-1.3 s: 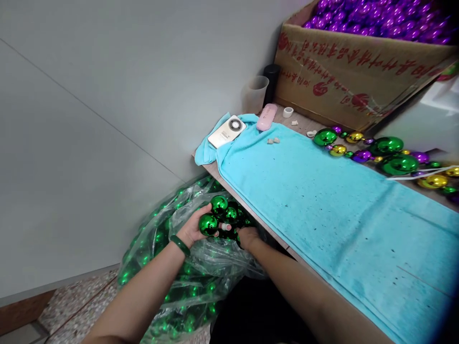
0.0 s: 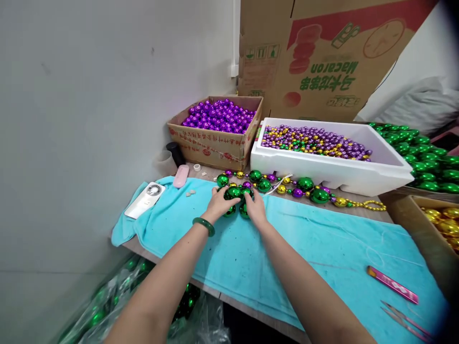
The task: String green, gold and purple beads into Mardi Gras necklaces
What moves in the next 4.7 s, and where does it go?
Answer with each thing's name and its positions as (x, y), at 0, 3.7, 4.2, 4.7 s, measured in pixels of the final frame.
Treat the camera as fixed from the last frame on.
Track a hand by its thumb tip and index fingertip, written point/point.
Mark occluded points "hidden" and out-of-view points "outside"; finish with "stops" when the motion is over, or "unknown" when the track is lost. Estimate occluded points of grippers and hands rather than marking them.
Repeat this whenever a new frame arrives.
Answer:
right hand: (247, 194)/(251, 189) outside outside outside

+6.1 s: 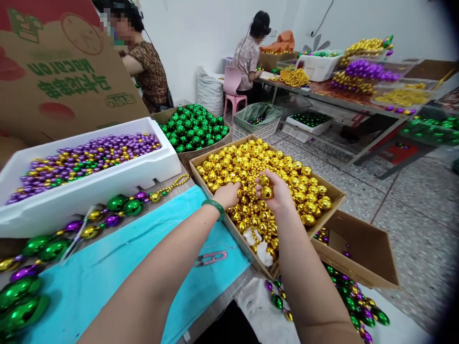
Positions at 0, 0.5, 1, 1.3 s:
large gold bead: hidden (197, 197) (70, 305) (52, 319)
bunch of large gold beads: (265, 187) (242, 206) (153, 244) (63, 282)
left hand: (237, 198)/(238, 189) (205, 179)/(208, 186) (81, 306)/(77, 294) (56, 326)/(46, 312)
right hand: (262, 173)/(257, 178) (240, 215)/(238, 206) unknown

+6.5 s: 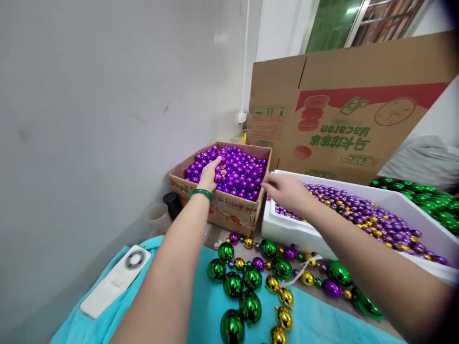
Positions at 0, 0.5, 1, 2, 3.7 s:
bunch of large purple beads: (219, 173) (220, 175) (221, 173) outside outside
left hand: (222, 157)/(224, 160) (222, 156)/(226, 161) (223, 158)/(226, 163) outside outside

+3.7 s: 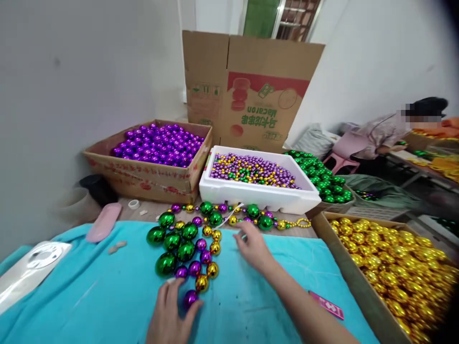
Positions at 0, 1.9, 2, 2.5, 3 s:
bunch of small purple beads: hidden (265, 197) (259, 207) (233, 246) (233, 256)
left hand: (194, 297)/(183, 281) (212, 300)/(214, 293) (213, 306)/(215, 300) (208, 341)/(209, 320) (188, 334)/(189, 322)
right hand: (237, 234)/(234, 227) (267, 182)/(254, 185) (261, 191)/(247, 194) (227, 247)/(225, 242) (249, 233)/(240, 234)

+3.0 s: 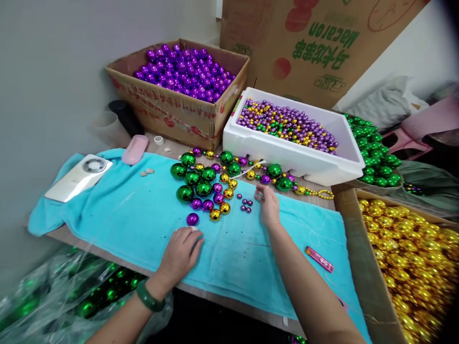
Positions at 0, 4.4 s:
right hand: (267, 187)/(256, 188) (276, 125)/(277, 131)

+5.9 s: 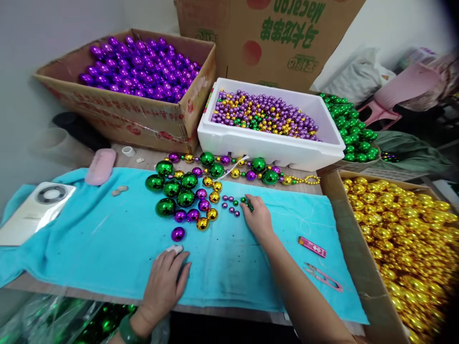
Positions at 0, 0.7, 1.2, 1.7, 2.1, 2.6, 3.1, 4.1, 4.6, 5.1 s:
bunch of small gold beads: hidden hidden hidden (293, 111) (283, 114) (272, 118) (292, 105) (247, 223) (244, 227) (244, 227)
left hand: (188, 266)/(188, 254) (230, 250)/(235, 248) unknown
right hand: (242, 204)/(242, 197) (266, 176)/(260, 177) (269, 123)/(269, 123) (280, 115)/(278, 115) (257, 122)/(258, 123) (264, 125)/(265, 127) (289, 102)/(282, 104) (247, 222)/(248, 211) (297, 239)/(290, 236) (297, 248)/(292, 248)

